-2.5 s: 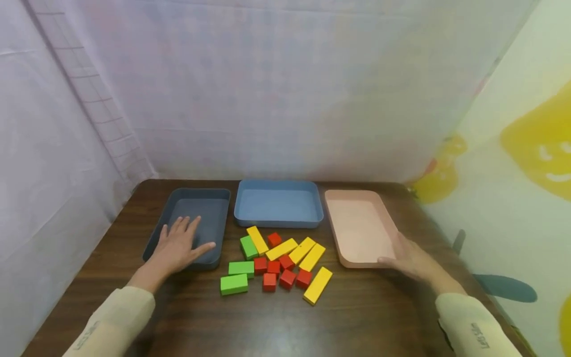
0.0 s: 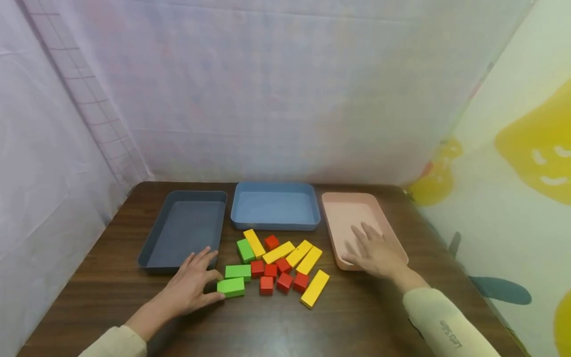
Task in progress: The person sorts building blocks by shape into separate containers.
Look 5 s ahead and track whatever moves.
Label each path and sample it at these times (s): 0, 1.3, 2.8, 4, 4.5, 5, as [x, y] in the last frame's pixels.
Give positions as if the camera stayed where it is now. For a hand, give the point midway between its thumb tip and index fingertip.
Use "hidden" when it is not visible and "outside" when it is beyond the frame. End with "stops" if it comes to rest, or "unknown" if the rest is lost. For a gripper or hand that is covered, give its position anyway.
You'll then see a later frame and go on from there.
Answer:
green rectangular block: [230, 288] [225, 278] [202, 224] stops
left hand: [234, 286] [228, 277] [210, 221] [249, 266] [245, 270] [244, 269]
right hand: [356, 238] [337, 241] [338, 241] [339, 242] [338, 238] [339, 237]

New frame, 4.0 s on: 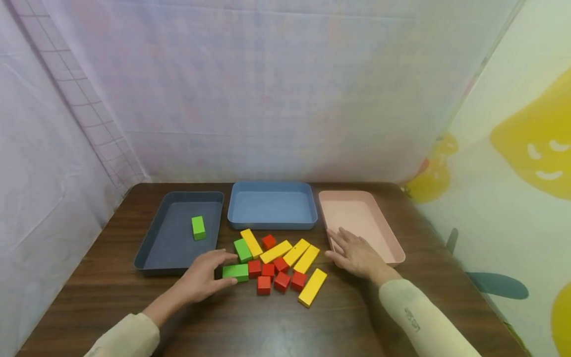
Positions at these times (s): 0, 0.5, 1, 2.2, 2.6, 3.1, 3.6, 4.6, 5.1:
green rectangular block: [236, 273] [235, 273] [235, 273] [235, 272] [232, 266] [201, 227] [176, 224] [179, 231] [179, 231]
left hand: [247, 266] [243, 270] [242, 270] [242, 269] [239, 263] [207, 227] [185, 227] [236, 226] [249, 247]
right hand: [336, 240] [335, 237] [336, 235] [336, 228] stops

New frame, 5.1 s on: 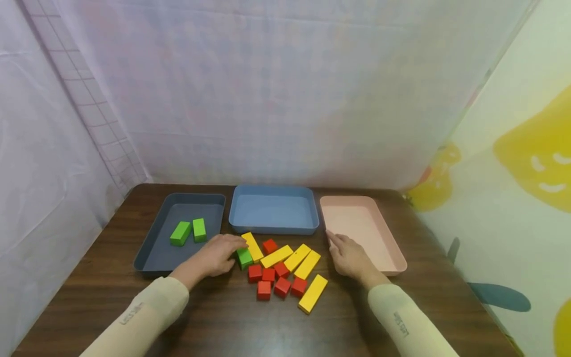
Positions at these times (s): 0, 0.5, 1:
green rectangular block: [244, 257] [240, 259] [235, 248]

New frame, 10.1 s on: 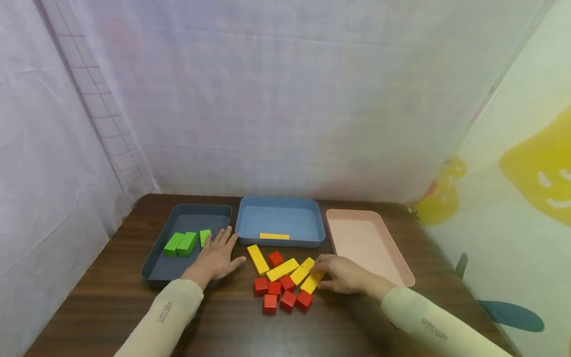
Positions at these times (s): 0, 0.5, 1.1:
long yellow block: [313, 280] [315, 282] [320, 262]
right hand: [320, 276] [326, 278] [334, 257]

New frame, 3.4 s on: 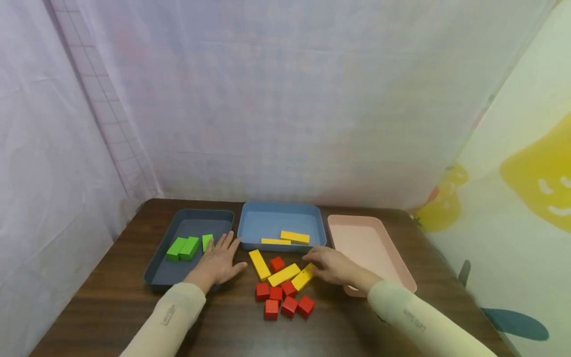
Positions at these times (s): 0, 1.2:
long yellow block: [304, 276] [305, 260]

